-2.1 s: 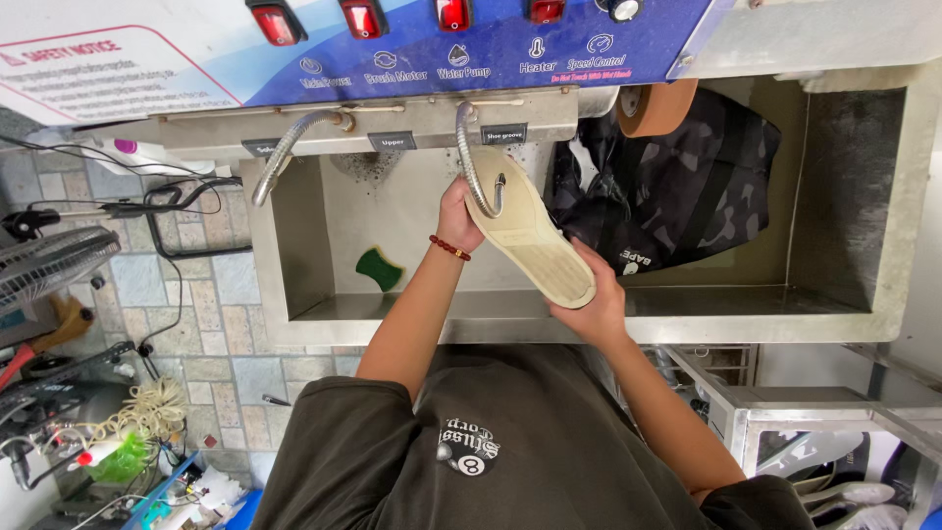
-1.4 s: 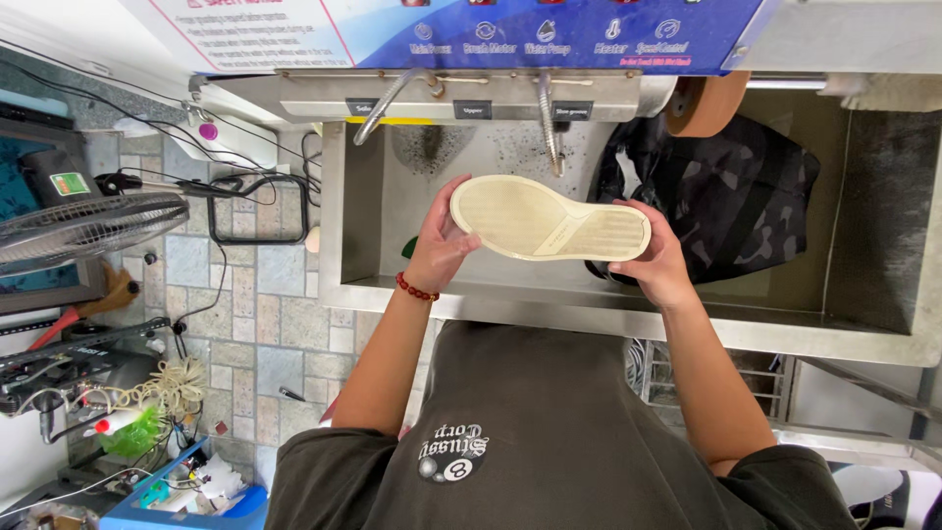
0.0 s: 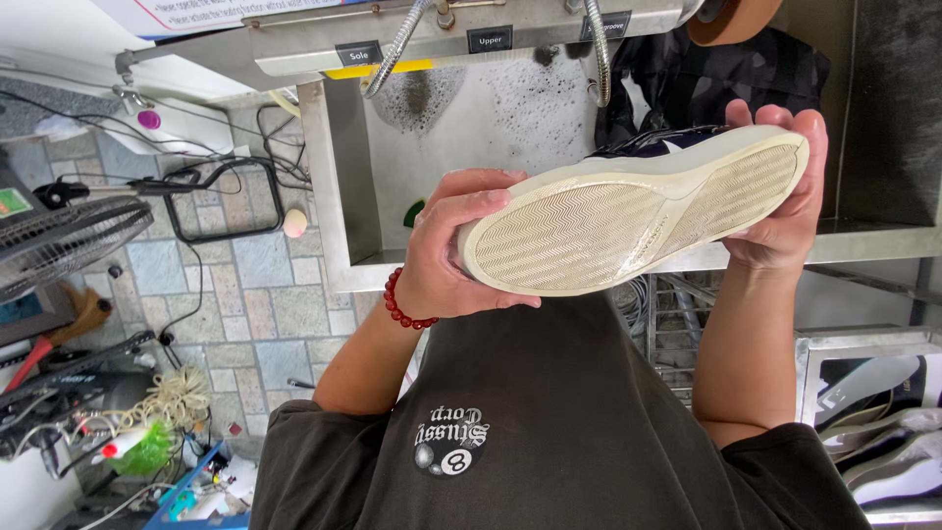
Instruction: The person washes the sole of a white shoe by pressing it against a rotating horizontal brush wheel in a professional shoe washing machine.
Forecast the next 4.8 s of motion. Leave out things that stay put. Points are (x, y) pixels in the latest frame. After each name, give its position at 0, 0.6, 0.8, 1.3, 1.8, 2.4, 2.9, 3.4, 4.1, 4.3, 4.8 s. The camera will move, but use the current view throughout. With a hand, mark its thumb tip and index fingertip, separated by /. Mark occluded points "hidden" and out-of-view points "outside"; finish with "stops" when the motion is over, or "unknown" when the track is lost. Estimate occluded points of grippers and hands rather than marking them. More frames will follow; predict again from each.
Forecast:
sneaker with cream-white sole: (633, 211) (630, 128) (618, 97) (658, 23) (646, 54) (649, 47) (648, 47) (653, 31) (667, 15) stops
left hand: (538, 307)/(506, 198) (597, 181)/(561, 97) (591, 126)/(556, 73) (560, 80)/(547, 63) (525, 114)/(521, 103) (537, 86)/(534, 80) (526, 81)/(521, 74) (555, 73)/(535, 62) (569, 56)/(547, 37) (581, 44)/(555, 23) (589, 51)/(568, 28)
right hand: (738, 228)/(794, 129) (705, 136)/(699, 74) (682, 90)/(667, 62) outside (675, 6)/(669, 1) (681, 3)/outside (672, 16)/(670, 4) (673, 17)/(672, 3) outside outside outside

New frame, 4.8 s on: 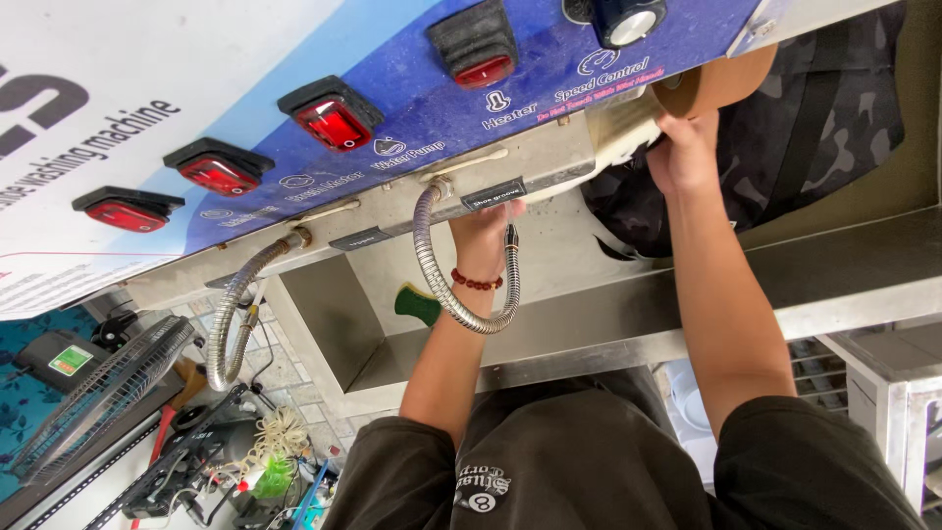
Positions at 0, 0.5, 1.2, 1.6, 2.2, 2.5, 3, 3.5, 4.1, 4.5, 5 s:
sneaker with cream-white sole: (606, 144) (614, 137) (618, 124) (621, 123) (611, 144) (612, 133) (608, 132) (620, 126) (485, 213) stops
left hand: (512, 201)/(485, 168) (533, 198)/(485, 161) (531, 192)/(495, 159) (506, 172)/(504, 168) (526, 209)/(513, 201) (487, 182)/(477, 169) (484, 190)/(463, 173) (486, 199)/(474, 185) (512, 185)/(480, 174) (507, 201)/(471, 181) (486, 212)/(462, 201)
right hand: (661, 117)/(669, 64) (663, 102)/(675, 53) (661, 98)/(657, 58) (662, 77)/(669, 47) (654, 114)/(648, 71) (635, 105)/(639, 66) (634, 109)/(640, 65) (632, 122)/(617, 77) (609, 63)/(574, 63) (607, 73)/(576, 69) (600, 77)/(583, 67)

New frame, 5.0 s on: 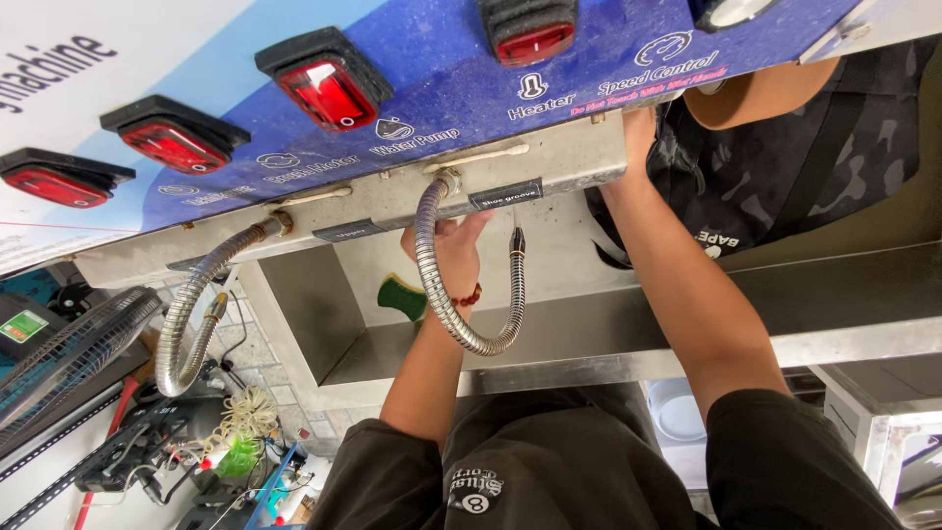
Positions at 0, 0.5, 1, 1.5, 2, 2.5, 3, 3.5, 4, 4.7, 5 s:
sneaker with cream-white sole: (484, 223) (487, 224) (490, 225) (644, 142) (642, 153) (643, 160) (643, 175) (586, 230) (549, 256) (550, 242) (563, 245)
left hand: (485, 216)/(460, 203) (484, 210)/(453, 206) (470, 238)/(433, 253) (460, 225)/(424, 186) (464, 204)/(452, 178) (463, 192)/(454, 162) (471, 172)/(481, 155) (466, 165)/(488, 149) (455, 176)/(485, 159) (464, 151)/(498, 130) (475, 154)/(502, 134)
right hand: (617, 85)/(600, 73) (622, 80)/(585, 75) (638, 109)/(619, 100) (689, 115)/(665, 90) (715, 139)/(677, 114) (714, 149)/(680, 123) (722, 181)/(707, 141) (567, 263)/(648, 200) (540, 316)/(620, 241) (527, 286)/(600, 213) (540, 301)/(625, 224)

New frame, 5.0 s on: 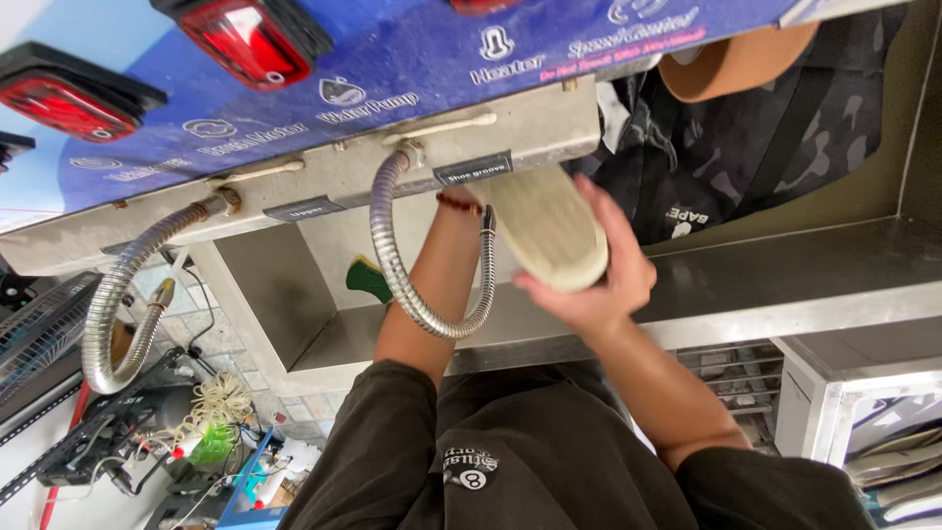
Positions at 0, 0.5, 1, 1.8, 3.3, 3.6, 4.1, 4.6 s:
sneaker with cream-white sole: (542, 218) (551, 209) (580, 185) (579, 208) (599, 189) (603, 196) stops
left hand: (452, 123)/(479, 102) (435, 118)/(467, 102) (416, 144)/(437, 117) (434, 153)/(435, 135) (472, 130)/(469, 115) (456, 136)/(467, 115) stops
right hand: (516, 275)/(602, 193) (533, 265)/(622, 180) (574, 215)/(628, 140) (604, 260)/(663, 173) (622, 236)/(680, 156) (621, 250)/(685, 168) (635, 257)/(702, 168) (633, 251)/(697, 178)

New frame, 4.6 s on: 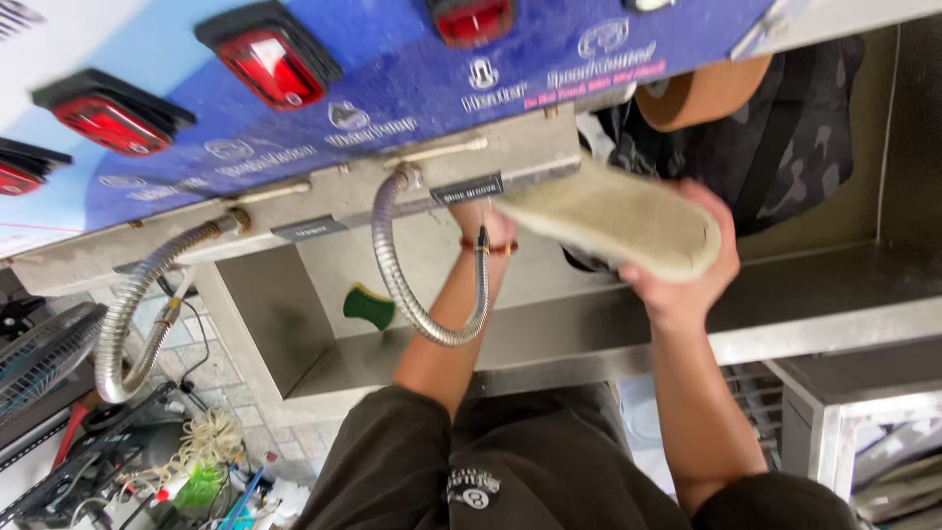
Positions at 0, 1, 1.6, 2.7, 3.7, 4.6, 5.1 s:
sneaker with cream-white sole: (601, 215) (607, 224) (592, 215) (560, 469) outside outside outside
left hand: (459, 163)/(466, 144) (468, 158)/(475, 143) (470, 147)/(476, 137) outside/(407, 449) outside outside outside
right hand: (626, 264)/(686, 196) (630, 278)/(692, 203) (594, 258)/(660, 187) (649, 489)/(685, 410) outside outside outside

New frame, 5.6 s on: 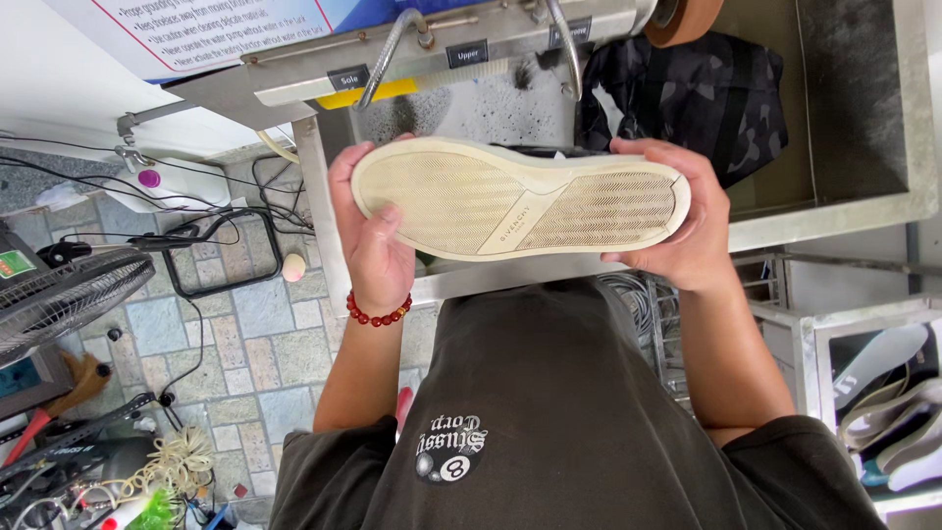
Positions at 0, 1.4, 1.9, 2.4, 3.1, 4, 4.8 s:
sneaker with cream-white sole: (518, 200) (619, 61) (621, 59) (526, 119) (532, 131) (528, 136) (525, 153)
left hand: (393, 211)/(369, 143) (498, 106)/(476, 90) (491, 112)/(474, 103) (548, 123)/(503, 93) (562, 121)/(536, 95) (575, 112)/(533, 98) (520, 109)/(508, 131)
right hand: (609, 262)/(649, 154) (613, 62)/(600, 50) (620, 53)/(609, 40) (580, 49)/(557, 50) (547, 56)/(526, 55) (540, 71)/(519, 70) (541, 75)/(522, 72)

